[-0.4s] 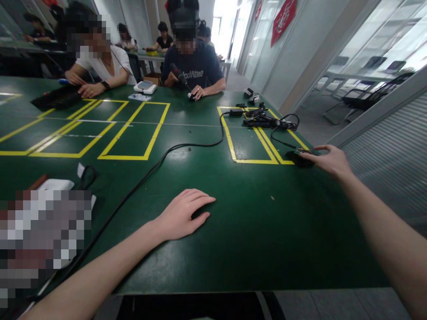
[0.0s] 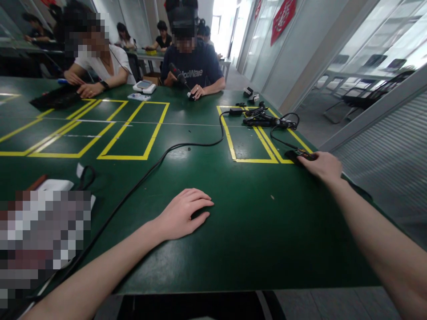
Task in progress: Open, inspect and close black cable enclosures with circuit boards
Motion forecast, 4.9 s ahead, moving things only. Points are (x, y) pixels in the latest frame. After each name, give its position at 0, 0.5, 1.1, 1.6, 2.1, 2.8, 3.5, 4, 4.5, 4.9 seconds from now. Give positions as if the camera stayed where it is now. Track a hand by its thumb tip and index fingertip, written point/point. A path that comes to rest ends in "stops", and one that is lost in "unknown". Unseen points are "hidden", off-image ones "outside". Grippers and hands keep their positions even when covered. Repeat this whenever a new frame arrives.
green circuit board with black power cable: (283, 157) (257, 164) (209, 209) (211, 208) (210, 208) (209, 208) (209, 206) (207, 201) (207, 202) (212, 197)
black enclosure lid: hidden (250, 161) (234, 176) (210, 199) (210, 198) (212, 197) (212, 193) (214, 187) stops
black enclosure base: (279, 163) (250, 170) (210, 224) (212, 225) (212, 225) (212, 225) (212, 225) (208, 220) stops
left hand: (208, 214)/(215, 208) (208, 213)/(215, 209) (211, 220)/(212, 203) (209, 212)/(210, 204) (207, 213)/(210, 205) (206, 213)/(208, 204) (202, 209)/(209, 201) (202, 204)/(208, 196) (195, 200)/(203, 198) (197, 199)/(201, 196)

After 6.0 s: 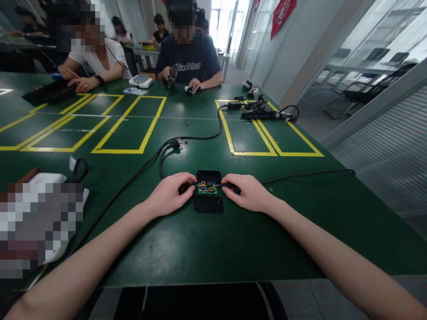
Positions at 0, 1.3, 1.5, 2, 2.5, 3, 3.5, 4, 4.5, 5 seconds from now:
green circuit board with black power cable: (207, 188) (210, 195) stops
left hand: (193, 187)/(196, 184) (191, 195)/(192, 196) (192, 196)/(193, 197) (194, 196)/(197, 197) (197, 197)/(197, 202) (200, 198)/(200, 194) (204, 204)/(204, 182) (203, 204)/(206, 188) (202, 204)/(205, 180) (201, 204)/(208, 172)
right hand: (223, 190)/(222, 188) (226, 185)/(234, 197) (226, 188)/(232, 196) (226, 190)/(227, 192) (228, 189)/(228, 194) (229, 189)/(224, 186) (225, 187)/(212, 175) (222, 184)/(215, 178) (221, 185)/(218, 178) (220, 185)/(218, 180)

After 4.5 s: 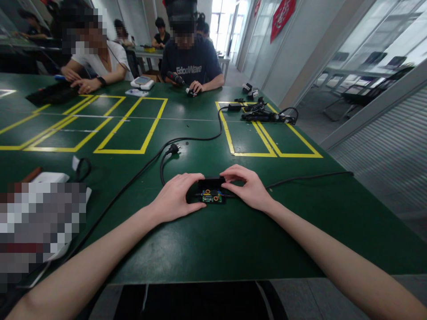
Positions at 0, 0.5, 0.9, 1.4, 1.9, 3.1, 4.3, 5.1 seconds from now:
black enclosure lid: (212, 183) (212, 183) (212, 182) (213, 184) (212, 189) (212, 194) stops
left hand: (202, 204)/(205, 180) (201, 204)/(209, 172) (202, 204)/(210, 173) (201, 203)/(210, 172) (201, 203)/(211, 172) (203, 203)/(205, 195) (212, 204)/(211, 191) (215, 209)/(213, 189)
right hand: (221, 185)/(218, 178) (220, 185)/(218, 180) (221, 186)/(219, 180) (222, 188)/(220, 182) (221, 196)/(218, 180) (220, 201)/(214, 191) (215, 204)/(212, 193) (220, 200)/(212, 192)

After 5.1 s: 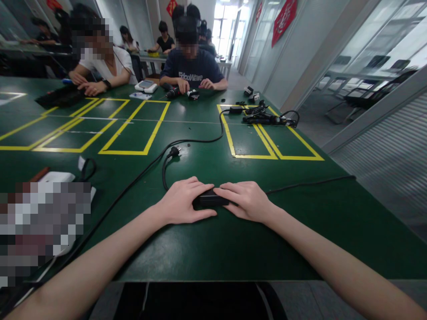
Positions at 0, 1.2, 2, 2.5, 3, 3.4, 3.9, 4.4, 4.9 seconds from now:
green circuit board with black power cable: hidden hidden hidden hidden hidden (306, 159) (311, 154) (273, 174) (223, 201)
black enclosure lid: (212, 197) (207, 196) hidden hidden hidden hidden hidden hidden (220, 188)
black enclosure base: (212, 204) (207, 203) hidden hidden hidden (303, 164) (303, 161) (272, 183) (223, 216)
left hand: (216, 210)/(214, 190) (212, 204)/(203, 200) (206, 197)/(214, 183) (206, 199)/(215, 187) (206, 200)/(215, 190) (206, 201)/(212, 195) (205, 201)/(211, 195) (205, 202)/(211, 199) (208, 207)/(215, 193)
right hand: (221, 201)/(213, 193) (214, 210)/(201, 195) unknown

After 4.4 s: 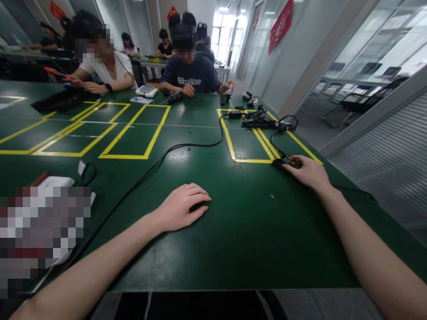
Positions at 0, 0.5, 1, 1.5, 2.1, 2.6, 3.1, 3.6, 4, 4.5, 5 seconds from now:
green circuit board with black power cable: (275, 178) (224, 206) (224, 211) (226, 215) (222, 212) (221, 206) (217, 202) (217, 201) (216, 201) (221, 210) (220, 213)
black enclosure lid: hidden (221, 192) (219, 196) (219, 199) (213, 197) (210, 192) (212, 188) stops
black enclosure base: (273, 187) (225, 222) (225, 229) (225, 229) (225, 229) (223, 225) (221, 218) (221, 217) (221, 217) (222, 221) (222, 221)
left hand: (206, 207)/(212, 204) (210, 213)/(216, 198) (216, 224)/(215, 205) (217, 232)/(212, 208) (213, 220)/(210, 196) (210, 207)/(207, 207) (208, 202)/(205, 201) (205, 203)/(205, 198) (204, 202)/(203, 200) (203, 209)/(203, 210) (203, 213)/(204, 215)

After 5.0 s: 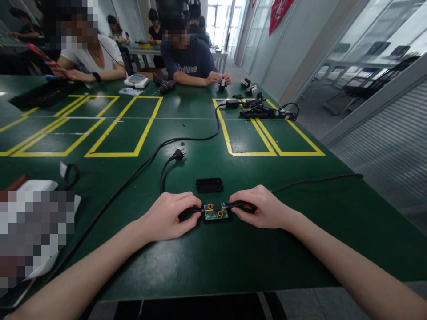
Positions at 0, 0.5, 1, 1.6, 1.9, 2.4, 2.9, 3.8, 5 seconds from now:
green circuit board with black power cable: (216, 212) (213, 205) (212, 204) (211, 201) (212, 203) (212, 203) (212, 203) hidden hidden
black enclosure lid: (209, 185) (209, 185) (209, 185) (210, 184) (210, 185) (211, 186) (211, 187) (212, 198) (215, 210)
black enclosure base: (218, 220) (214, 211) (213, 209) (212, 206) (213, 208) (213, 208) (213, 208) (213, 208) (215, 217)
left hand: (197, 213)/(199, 214) (198, 207)/(201, 206) (197, 203)/(199, 207) (195, 200)/(199, 200) (201, 206)/(205, 193) (198, 199)/(204, 180) (197, 200)/(202, 177) (201, 213)/(209, 191) (214, 219)/(206, 211)
right hand: (232, 210)/(230, 209) (230, 212)/(227, 204) (227, 208)/(226, 204) (223, 192)/(216, 184) (222, 190)/(216, 191) (223, 192)/(216, 179) (223, 192)/(217, 182) (225, 198)/(215, 191) (217, 218)/(214, 207)

